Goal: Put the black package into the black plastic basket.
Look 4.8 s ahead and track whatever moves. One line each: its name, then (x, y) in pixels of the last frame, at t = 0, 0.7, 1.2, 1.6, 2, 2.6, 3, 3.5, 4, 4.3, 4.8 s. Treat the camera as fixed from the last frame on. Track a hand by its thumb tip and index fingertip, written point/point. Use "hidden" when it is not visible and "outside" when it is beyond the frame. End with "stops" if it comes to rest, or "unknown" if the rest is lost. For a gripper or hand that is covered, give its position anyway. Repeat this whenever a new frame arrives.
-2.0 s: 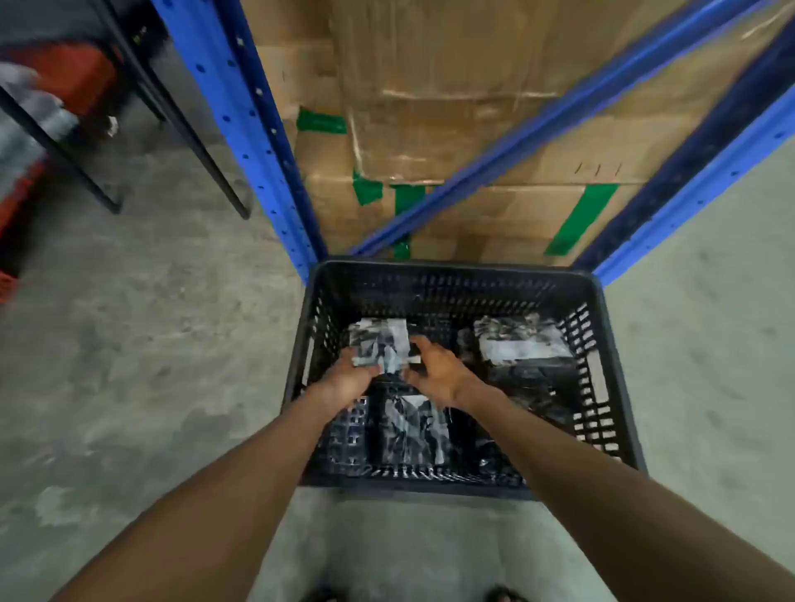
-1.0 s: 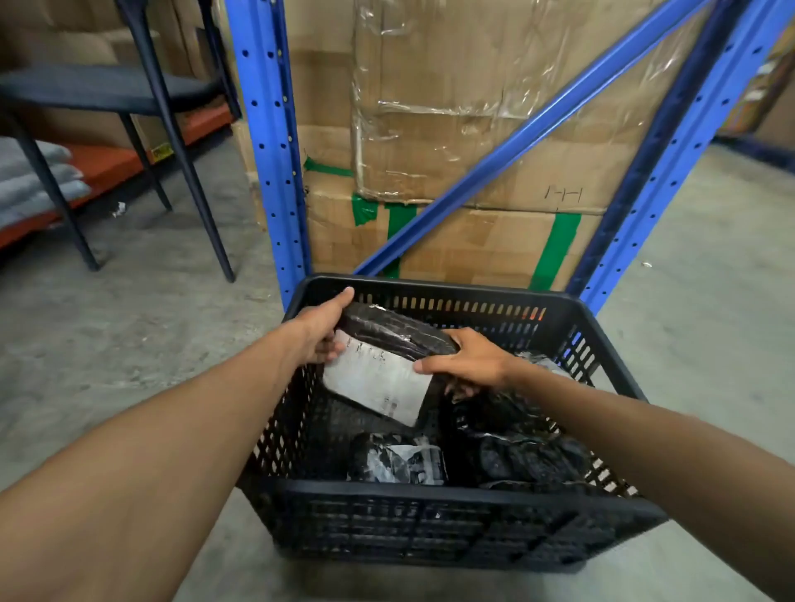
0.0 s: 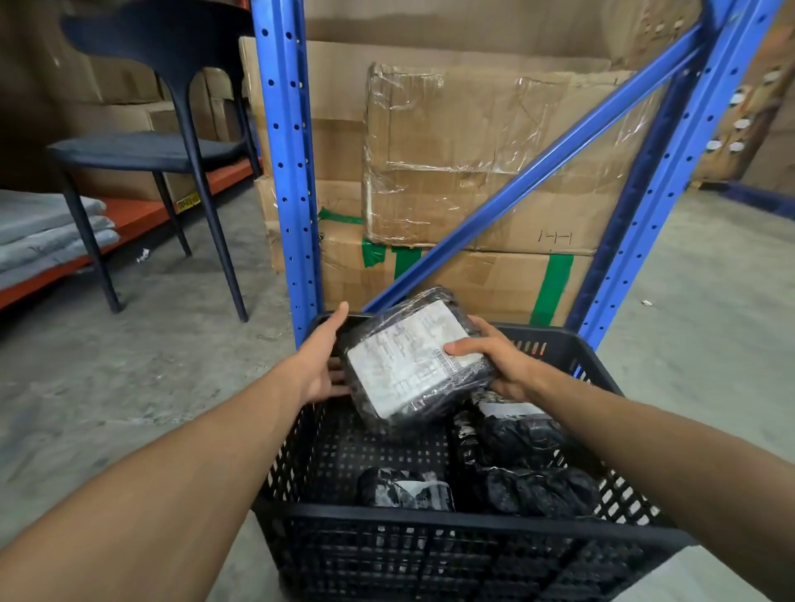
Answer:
black package with white label: (409, 361) (383, 388) (376, 422) (374, 417) (376, 414) (363, 441) (376, 460) (385, 487) stops
black package with white label: (406, 492) (406, 492) (406, 492) (408, 500) (411, 491) (418, 425) (424, 407) (397, 372) (385, 355) (398, 344) (394, 377)
left hand: (355, 307)/(358, 343) (357, 342)/(342, 369) (348, 397)/(342, 394) (344, 391)/(343, 391) (346, 387)/(347, 391) (366, 430)/(358, 426) (371, 410)/(363, 420) (391, 333)/(400, 352) (358, 339)/(380, 329) (368, 308)/(377, 313) (370, 368)/(371, 377)
right hand: (443, 356)/(446, 326) (405, 370)/(408, 389) (410, 500)/(414, 492) (404, 508)/(413, 466) (445, 519)/(422, 489) (438, 444)/(427, 412) (443, 423)/(436, 398) (411, 409)/(401, 355) (405, 365)/(408, 354) (421, 352)/(440, 322) (410, 364)/(437, 348)

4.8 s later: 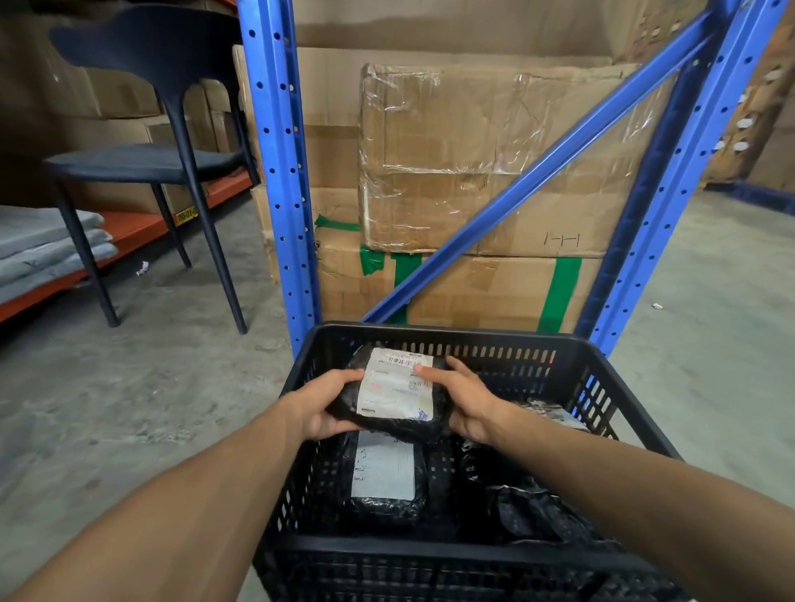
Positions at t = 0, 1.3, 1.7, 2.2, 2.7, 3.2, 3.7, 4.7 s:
black package with white label: (395, 391) (392, 459) stops
black package with white label: (550, 418) (550, 418) (525, 428) (490, 365) (407, 354) (366, 345) (403, 367) (392, 402)
left hand: (369, 381)/(371, 390) (463, 420)/(457, 411) (499, 430)/(494, 414) (419, 310)/(432, 327) (371, 293)/(367, 311) (302, 312)/(320, 330) (361, 312)/(365, 332) (375, 398)/(355, 408)
right hand: (412, 376)/(441, 358) (512, 419)/(514, 409) (541, 473)/(526, 415) (493, 331)/(495, 341) (444, 320)/(427, 333) (392, 366)/(405, 357) (421, 339)/(431, 314) (415, 390)/(420, 397)

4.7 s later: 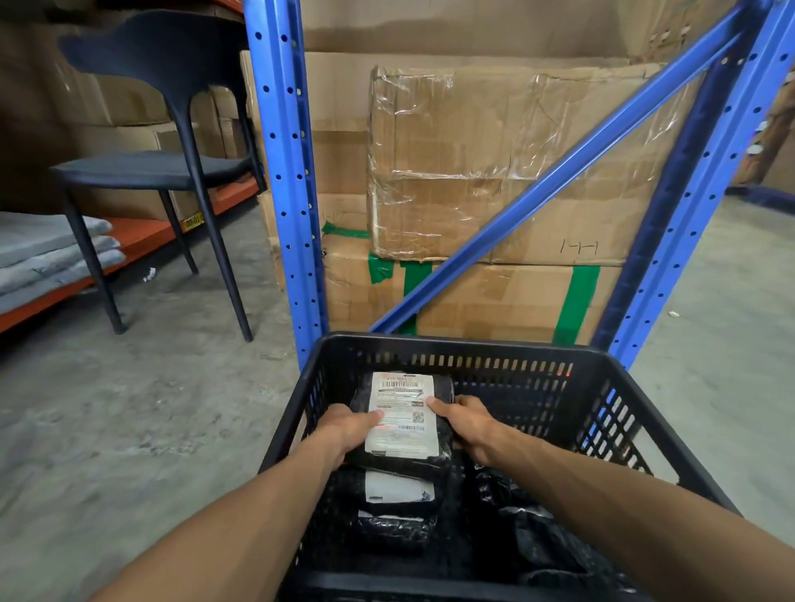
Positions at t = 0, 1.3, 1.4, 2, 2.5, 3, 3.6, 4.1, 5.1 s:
black package with white label: (507, 493) (528, 465) (529, 464) (555, 431) (501, 393) (468, 359) (554, 389) (518, 389) (580, 414)
black package with white label: (547, 542) (547, 542) (547, 542) (547, 542) (547, 542) (547, 542) (547, 542) (547, 542) (560, 519)

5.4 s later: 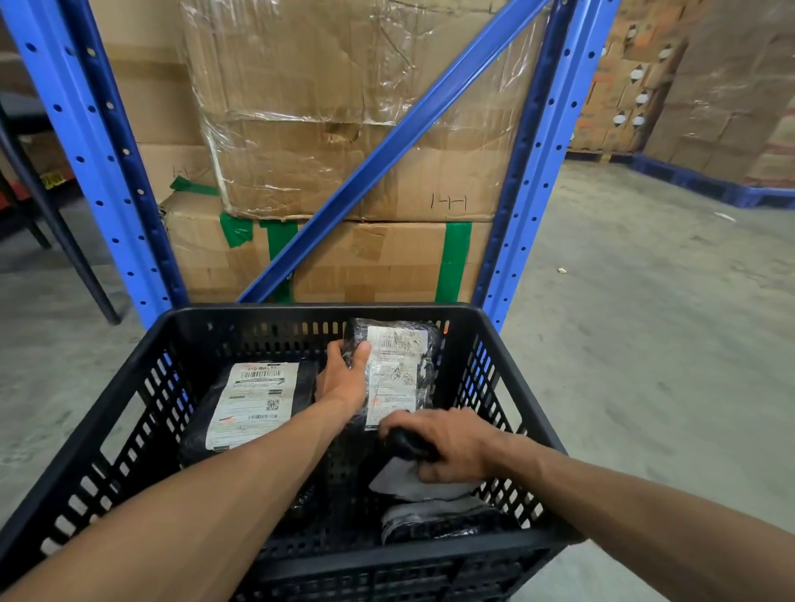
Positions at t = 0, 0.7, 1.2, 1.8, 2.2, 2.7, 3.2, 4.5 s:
black package with white label: (394, 375) (387, 447) (384, 433) (379, 478) stops
black package with white label: (426, 464) (438, 396) (431, 363) (424, 368) (411, 347) (387, 361) (390, 413) (389, 425)
left hand: (362, 340)/(346, 344) (373, 395)/(361, 402) (356, 408)/(338, 408) (371, 382)/(361, 400) (370, 311)/(376, 319) (349, 324)/(341, 339) (363, 393)/(345, 403) (376, 421)/(337, 392)
right hand: (417, 465)/(381, 426) (434, 363)/(416, 323) (437, 334)/(434, 300) (440, 336)/(442, 308) (454, 305)/(443, 302) (420, 342)/(415, 341) (411, 405)/(419, 393) (422, 417)/(427, 390)

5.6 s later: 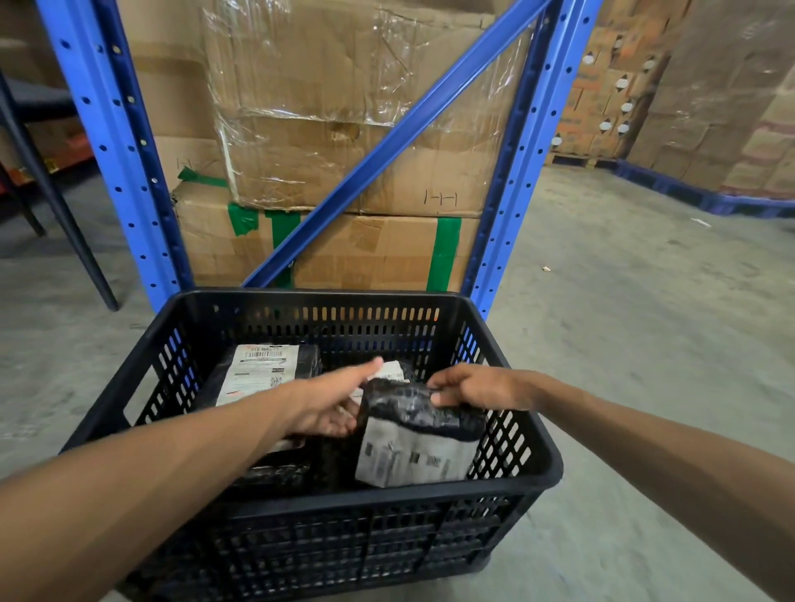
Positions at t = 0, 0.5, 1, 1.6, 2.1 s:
black package with white label: (419, 434) (378, 323) (353, 309) (373, 330) (385, 373)
left hand: (383, 364)/(379, 402) (313, 259)/(313, 281) (298, 271)/(323, 302) (333, 286)/(319, 285) (364, 385)/(333, 339)
right hand: (434, 399)/(433, 409) (431, 287)/(413, 293) (410, 285)/(391, 292) (406, 297)/(411, 294) (398, 367)/(409, 371)

